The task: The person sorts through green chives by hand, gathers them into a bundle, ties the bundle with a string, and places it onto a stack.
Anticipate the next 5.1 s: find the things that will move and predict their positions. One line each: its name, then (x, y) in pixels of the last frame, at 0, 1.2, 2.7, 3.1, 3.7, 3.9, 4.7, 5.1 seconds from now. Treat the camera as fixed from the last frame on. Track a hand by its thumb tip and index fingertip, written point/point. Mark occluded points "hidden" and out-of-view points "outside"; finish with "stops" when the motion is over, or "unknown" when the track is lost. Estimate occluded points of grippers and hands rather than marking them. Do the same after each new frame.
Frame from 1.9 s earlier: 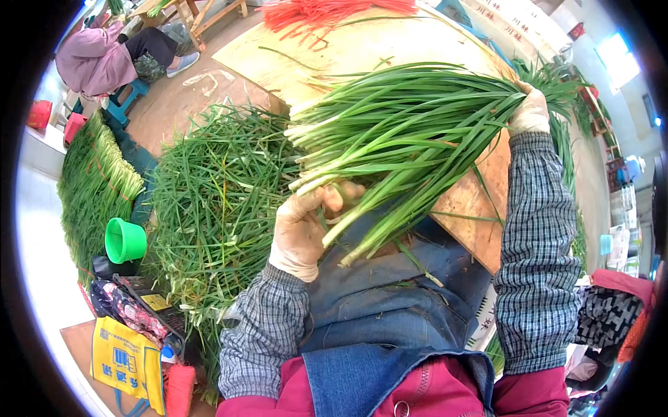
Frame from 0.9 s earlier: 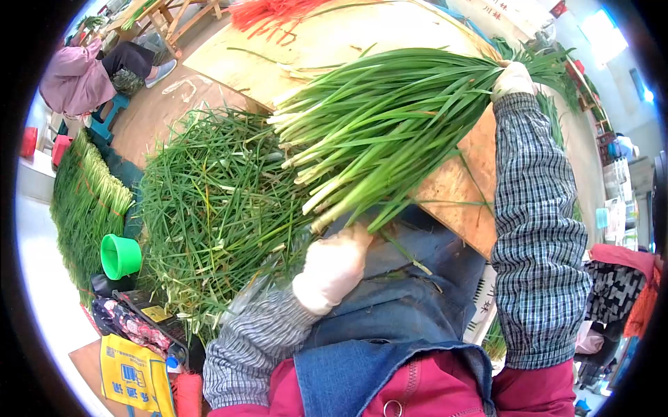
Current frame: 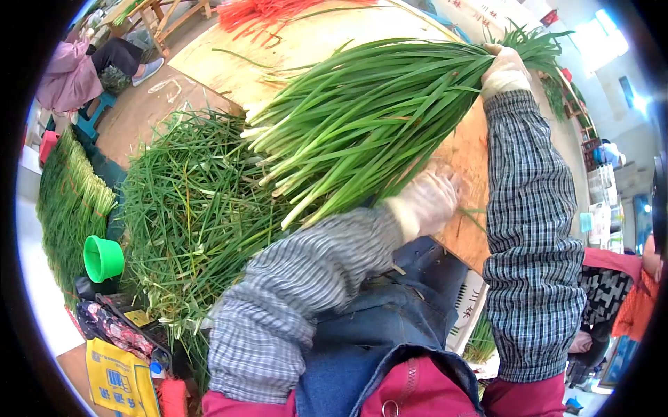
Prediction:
bunch of green chives: (374, 113) (376, 128) (375, 131) (379, 129) (379, 125) (380, 123) (383, 126) (392, 124)
left hand: (444, 212)/(455, 188) (254, 267)/(243, 246) (353, 251)/(355, 248) (328, 251)/(335, 258) (327, 213)/(326, 190) (325, 205)/(321, 182) (273, 256)/(267, 239) (369, 161)/(344, 172)
right hand: (496, 43)/(482, 41) (475, 105)/(470, 94) (476, 106)/(477, 90) (482, 93)/(475, 89) (490, 83)/(479, 82) (490, 73)/(481, 77) (491, 74)/(484, 80) (496, 78)/(496, 86)

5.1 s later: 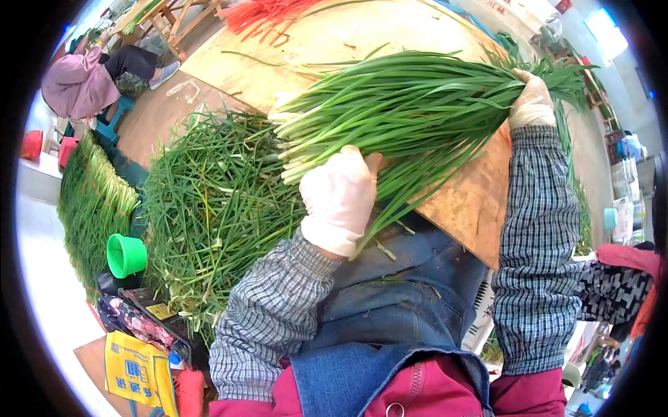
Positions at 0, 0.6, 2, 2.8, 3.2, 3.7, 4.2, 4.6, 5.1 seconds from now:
bunch of green chives: (405, 117) (403, 130) (408, 138) (413, 154) (415, 151) (414, 160) (414, 152) (418, 162) (416, 163)
left hand: (379, 157)/(354, 168) (162, 242)/(194, 252) (315, 177)/(326, 186) (333, 232)/(332, 212) (348, 229)/(345, 225) (219, 266)/(216, 259) (343, 184)/(345, 173) (224, 240)/(226, 253) (350, 226)/(349, 211)
right hand: (512, 65)/(513, 74) (514, 84)/(512, 88) (531, 96)/(524, 93) (524, 104)/(517, 102) (522, 103)/(515, 102) (524, 106)/(516, 102) (535, 103)/(526, 95) (536, 105)/(528, 97) (537, 108)/(528, 101)

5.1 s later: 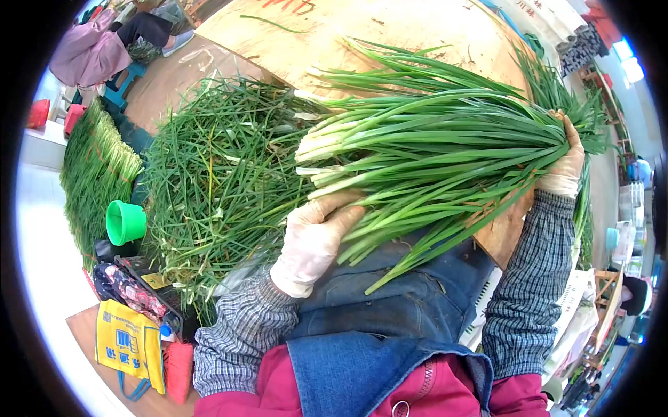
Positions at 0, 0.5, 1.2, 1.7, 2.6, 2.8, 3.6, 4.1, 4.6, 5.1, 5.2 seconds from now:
bunch of green chives: (438, 156) (440, 159) (445, 159) (438, 159) (434, 165) (434, 164) (430, 171) (428, 172) (427, 179) (431, 174) (426, 169)
left hand: (362, 216)/(362, 199) (359, 208)/(365, 219) (327, 236)/(314, 223) (350, 227)/(342, 222) (239, 217)/(246, 214) (323, 206)/(332, 197) (300, 232)/(290, 207) (190, 243)/(183, 229) (338, 257)/(339, 260) (398, 247)/(410, 234) (409, 233)/(424, 222)
right hand: (565, 120)/(558, 112) (573, 124)/(566, 113) (574, 122)/(566, 112) (563, 123)/(557, 114) (549, 122)/(541, 115) (548, 121)/(539, 113) (541, 118)/(532, 112) (540, 117)/(531, 113) stops

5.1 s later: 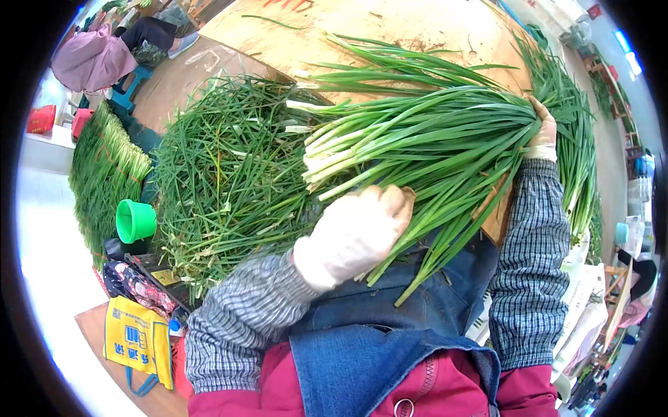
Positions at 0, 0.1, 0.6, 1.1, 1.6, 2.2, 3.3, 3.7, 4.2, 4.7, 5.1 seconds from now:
left hand: (395, 223)/(406, 210) (405, 208)/(419, 196) (295, 209)/(304, 183) (253, 42)/(275, 34) (354, 181)/(365, 155) (317, 164)/(319, 158) (301, 191)/(306, 172) (348, 171)/(348, 162) (349, 170)/(344, 166) (311, 202)/(308, 187) (341, 184)/(343, 171)

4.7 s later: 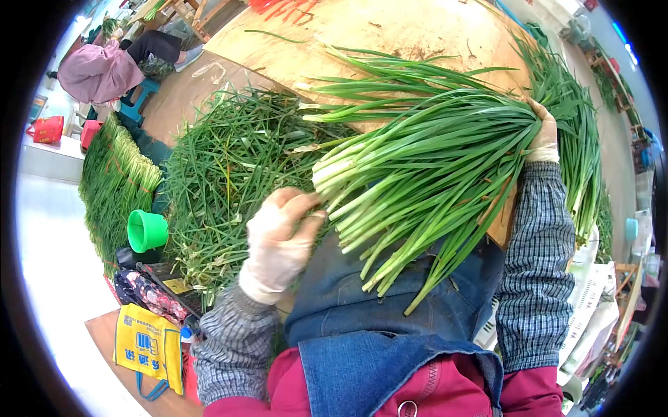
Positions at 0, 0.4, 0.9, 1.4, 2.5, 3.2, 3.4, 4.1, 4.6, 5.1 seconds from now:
bunch of green chives: (432, 158) (434, 156) (433, 159) (429, 159) (431, 160) (449, 163) (455, 168) (454, 156) (453, 170) (452, 165)
left hand: (317, 212)/(313, 198) (345, 194)/(346, 181) (272, 232)/(287, 214) (270, 199)/(278, 188) (332, 186)/(334, 170) (302, 163)/(307, 156) (202, 207)/(203, 199) (369, 195)/(375, 191) (289, 199)/(291, 197) (357, 207)/(359, 182)
right hand: (531, 101)/(519, 96) (530, 101)/(519, 96) (530, 100)/(520, 96) (530, 101)/(521, 98) (530, 101)/(520, 97) (553, 107)/(544, 97) (563, 108)/(554, 98) (562, 102)/(553, 91) (561, 103)/(552, 92) (575, 112)/(563, 96)

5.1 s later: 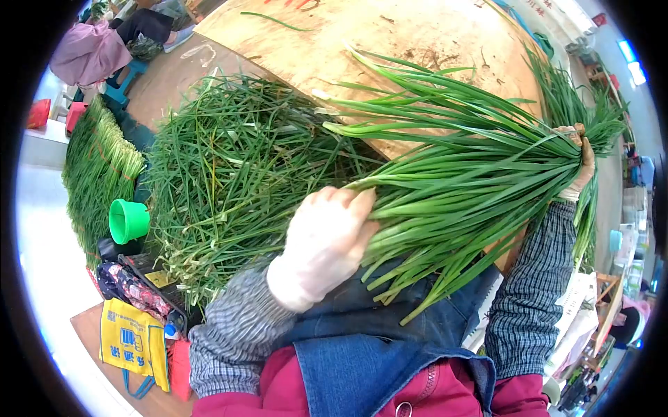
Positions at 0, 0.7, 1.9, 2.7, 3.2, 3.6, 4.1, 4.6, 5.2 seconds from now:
left hand: (362, 227)/(367, 201) (365, 207)/(367, 188) (364, 208)/(368, 176) (385, 196)/(382, 184) (390, 185)/(385, 183) (388, 194)/(384, 178) (392, 186)/(394, 173) (347, 214)/(343, 208) (328, 162)/(320, 140)
right hand: (587, 143)/(578, 126) (588, 145)/(580, 129) (585, 146)/(578, 132) (580, 143)/(574, 131) (577, 140)/(570, 126) (576, 138)/(568, 128) (573, 136)/(565, 125) (565, 129)/(557, 121) (560, 133)/(552, 127)

